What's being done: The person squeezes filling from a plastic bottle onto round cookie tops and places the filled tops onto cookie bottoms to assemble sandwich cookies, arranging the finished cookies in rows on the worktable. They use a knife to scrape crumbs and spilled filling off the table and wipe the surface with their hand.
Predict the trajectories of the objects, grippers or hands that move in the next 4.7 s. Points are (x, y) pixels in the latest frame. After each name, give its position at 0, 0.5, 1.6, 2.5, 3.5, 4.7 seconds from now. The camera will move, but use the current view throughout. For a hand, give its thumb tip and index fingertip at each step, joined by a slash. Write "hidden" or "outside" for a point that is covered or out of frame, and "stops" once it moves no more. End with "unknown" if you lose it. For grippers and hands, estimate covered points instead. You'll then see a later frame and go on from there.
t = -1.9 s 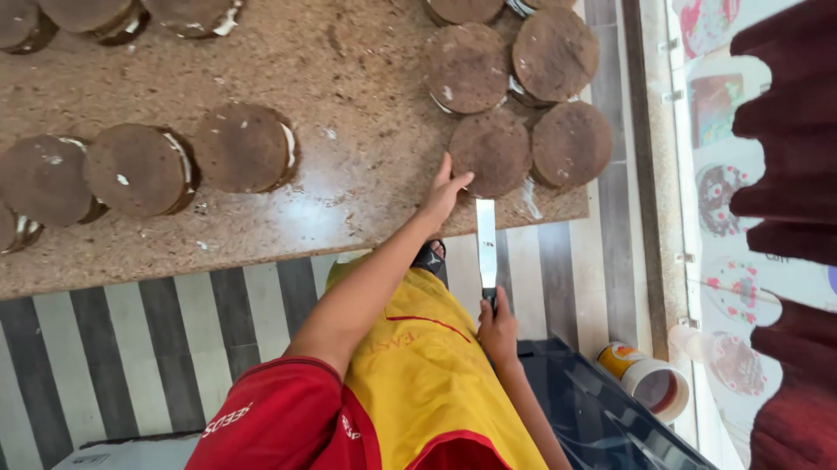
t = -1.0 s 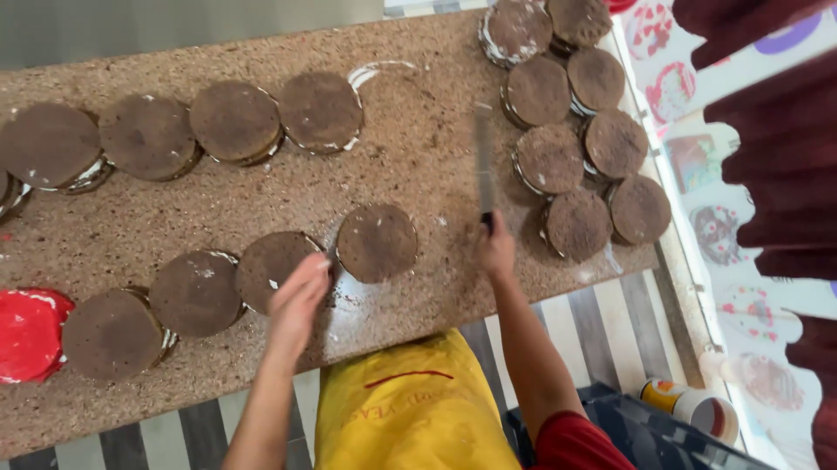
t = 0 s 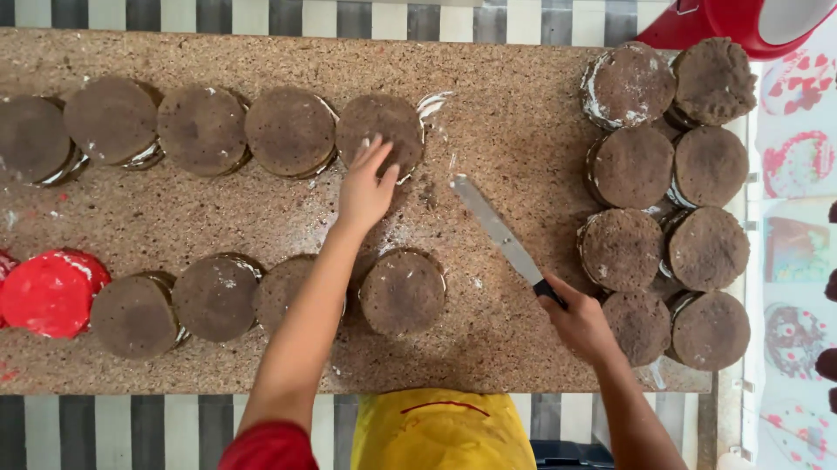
long metal spatula knife with black handle: (505, 242) (443, 204) (451, 352) (521, 294) (382, 162) (420, 319)
round chocolate sandwich cake: (381, 136) (387, 140) (542, 95) stops
round chocolate sandwich cake: (402, 292) (402, 292) (397, 289) (555, 172) (543, 178) (543, 178)
left hand: (397, 168)/(390, 144) (415, 154)/(417, 133) (415, 329)/(406, 298) (528, 199)/(513, 180) (164, 363)/(168, 337) (153, 355)/(176, 327)
right hand: (540, 297)/(544, 270) (463, 231)/(457, 211) (482, 380)/(477, 371) (515, 340)/(521, 328) (417, 212)/(422, 198) (418, 394)/(422, 383)

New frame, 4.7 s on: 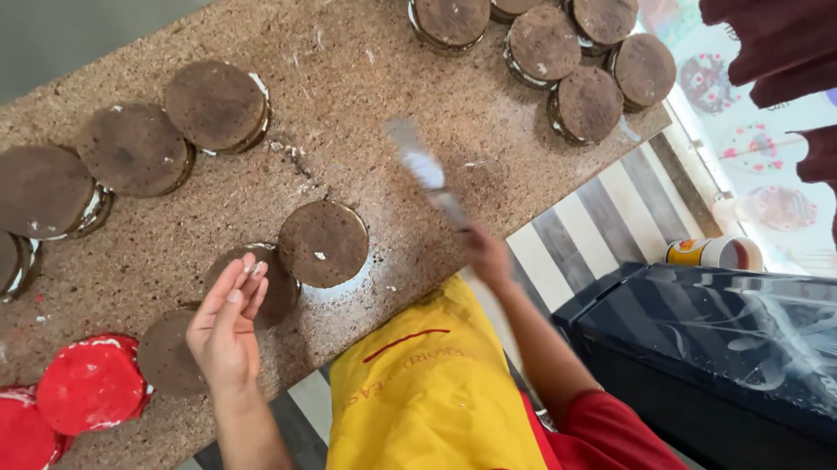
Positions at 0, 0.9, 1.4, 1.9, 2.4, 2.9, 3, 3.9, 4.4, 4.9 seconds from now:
long metal spatula knife with black handle: (429, 179) (445, 221) (390, 252) (507, 166) (461, 218) (389, 255) (396, 294) (511, 249) (500, 279) (262, 341)
round chocolate sandwich cake with a cream spot: (323, 244) (322, 240) (322, 239) (479, 87) (485, 82) stops
round chocolate sandwich cake: (262, 285) (262, 285) (262, 285) (262, 285) (262, 285) (254, 284) (250, 285) (504, 171) (533, 145) (533, 145)
left hand: (233, 291)/(236, 264) (337, 264)/(319, 242) (354, 251)/(328, 225) (459, 122)/(433, 112) (415, 152)/(404, 133) (263, 298)/(238, 276) (271, 303)/(245, 277) (487, 202)/(461, 178) (460, 186)/(445, 160) (201, 366)/(170, 352)
right hand: (467, 239)/(464, 228) (497, 256)/(496, 245) (418, 259)/(411, 256) (515, 192)/(509, 196) (485, 268)/(488, 259) (433, 294)/(435, 285) (437, 311)/(439, 302) (512, 268)/(503, 270) (533, 311)/(528, 304) (286, 347)/(284, 336)

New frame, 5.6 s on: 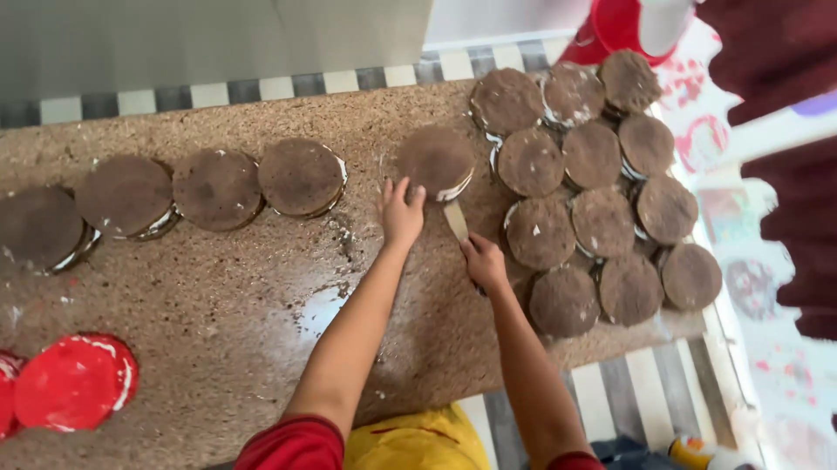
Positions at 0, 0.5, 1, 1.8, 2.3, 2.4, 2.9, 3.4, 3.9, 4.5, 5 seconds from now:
long metal spatula knife with black handle: (458, 226) (479, 276) (353, 218) (470, 273) (275, 227) (265, 224) (440, 333) (407, 322) (306, 261) (260, 251) (258, 170)
round chocolate sandwich cake: (435, 161) (444, 104) stops
round chocolate sandwich cake: (302, 176) (302, 176) (305, 158) (463, 169) stops
round chocolate sandwich cake: (217, 189) (217, 189) (217, 189) (217, 189) (216, 176) (215, 169) (424, 261) (474, 248) stops
left hand: (424, 192)/(409, 179) (418, 129)/(419, 125) (322, 177)/(319, 158) (439, 193)/(428, 178) (230, 193)/(213, 169) (231, 199)/(220, 172) (400, 292)/(388, 260) (436, 272)/(423, 246) (202, 362)/(196, 326) (88, 383)/(90, 339) (97, 443)/(92, 408)
right hand: (462, 241)/(462, 243) (506, 322)/(498, 316) (369, 234)/(367, 229) (488, 315)/(480, 318) (294, 243)/(298, 237) (278, 242)/(283, 238) (441, 359)/(433, 354) (417, 374)/(422, 354) (352, 312)/(359, 292) (309, 283)/(316, 272) (311, 210)/(316, 197)

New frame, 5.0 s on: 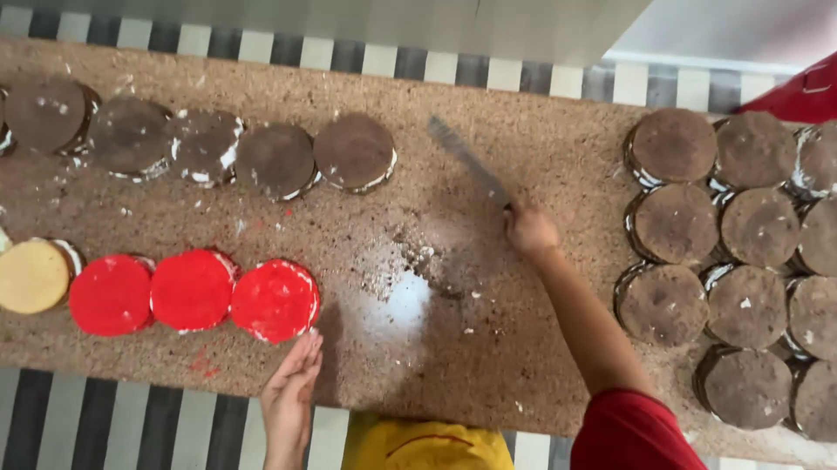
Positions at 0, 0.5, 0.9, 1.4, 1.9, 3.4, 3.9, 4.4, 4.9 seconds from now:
long metal spatula knife with black handle: (473, 166) (436, 262) (383, 233) outside (576, 462) (313, 218) (477, 260) (551, 301) (335, 232)
round chocolate sandwich cake: (354, 151) (353, 152) (352, 158) (574, 370) (663, 387) stops
round chocolate sandwich cake: (277, 161) (277, 161) (277, 161) (277, 161) (277, 161) (267, 154) (464, 174) (593, 147) (594, 146)
left hand: (308, 373)/(306, 340) (351, 180)/(349, 159) (370, 189)/(366, 167) (565, 457)/(586, 406) (633, 422)/(640, 405) (295, 182)/(284, 159) (487, 229)/(486, 188) (558, 172)/(563, 168) (243, 151)/(228, 133)
right hand: (511, 219)/(516, 206) (466, 301)/(466, 284) (391, 259)/(396, 247) outside outside (320, 242)/(324, 235) (471, 287)/(467, 276) (552, 356)/(552, 344) (372, 260)/(372, 251)

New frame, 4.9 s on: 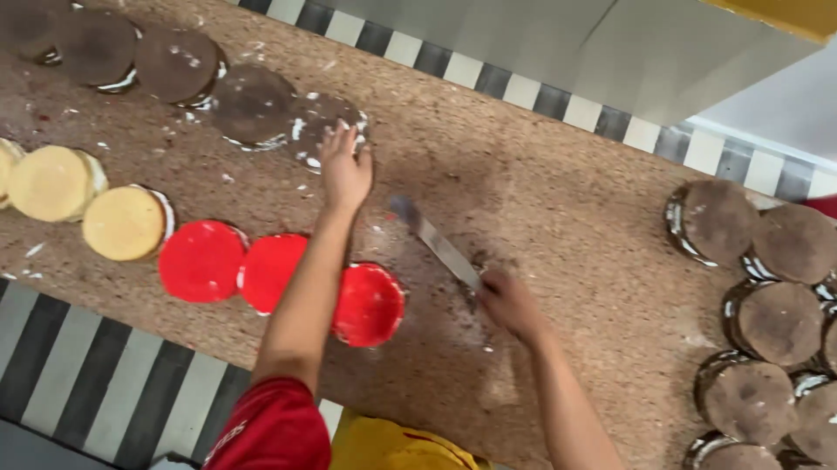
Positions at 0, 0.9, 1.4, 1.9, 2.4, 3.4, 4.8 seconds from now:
long metal spatula knife with black handle: (445, 252) (574, 358) (601, 423) (341, 203) (335, 212) outside (396, 347)
round chocolate sandwich cake smeared with cream: (327, 129) (603, 280) (700, 305) (697, 312) stops
round chocolate sandwich cake: (254, 104) (254, 104) (257, 102) (261, 100) (292, 139) (670, 391) (670, 391)
round chocolate sandwich cake: (178, 65) (178, 65) (178, 65) (178, 65) (178, 65) (178, 65) (391, 253)
left hand: (373, 150)/(362, 128) (585, 321)/(596, 280) (660, 299)/(663, 297) (288, 117)/(269, 90) (314, 185)/(303, 147) (612, 368)/(607, 325) (365, 324)/(385, 280)
right hand: (480, 290)/(477, 279) (563, 378)/(552, 370) outside/(586, 469) (359, 227)/(361, 220) (348, 235)/(343, 241) outside (391, 382)/(393, 366)

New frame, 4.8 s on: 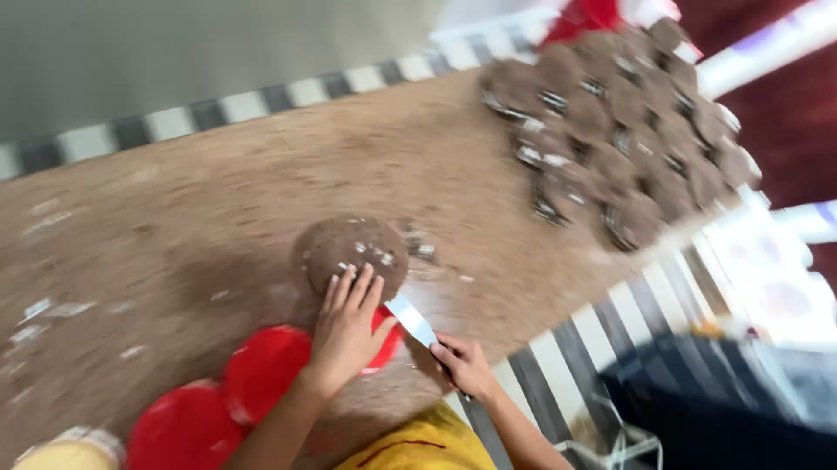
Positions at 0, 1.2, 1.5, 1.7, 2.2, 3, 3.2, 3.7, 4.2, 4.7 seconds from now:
long metal spatula knife with black handle: (415, 324) (398, 303) (54, 337) outside (270, 307) (500, 248) (492, 277) (69, 321) outside (393, 284)
round chocolate sandwich cake: (356, 260) hidden hidden hidden (605, 251) stops
round chocolate sandwich cake: outside outside outside outside (157, 258) (487, 96) (465, 103) stops
round chocolate sandwich cake: outside outside outside outside outside outside outside outside outside (339, 228)
left hand: (391, 317)/(375, 275) (216, 285)/(205, 271) outside outside (204, 310)/(186, 271) (467, 128)/(466, 123) (420, 169)/(413, 162) outside outside (307, 338)/(299, 291)
right hand: (435, 347)/(424, 339) (454, 325)/(447, 318) (127, 331)/(137, 328) outside (290, 318)/(285, 311) (521, 287)/(511, 287) (525, 314)/(522, 309) (137, 306)/(139, 300) outside (409, 300)/(403, 304)

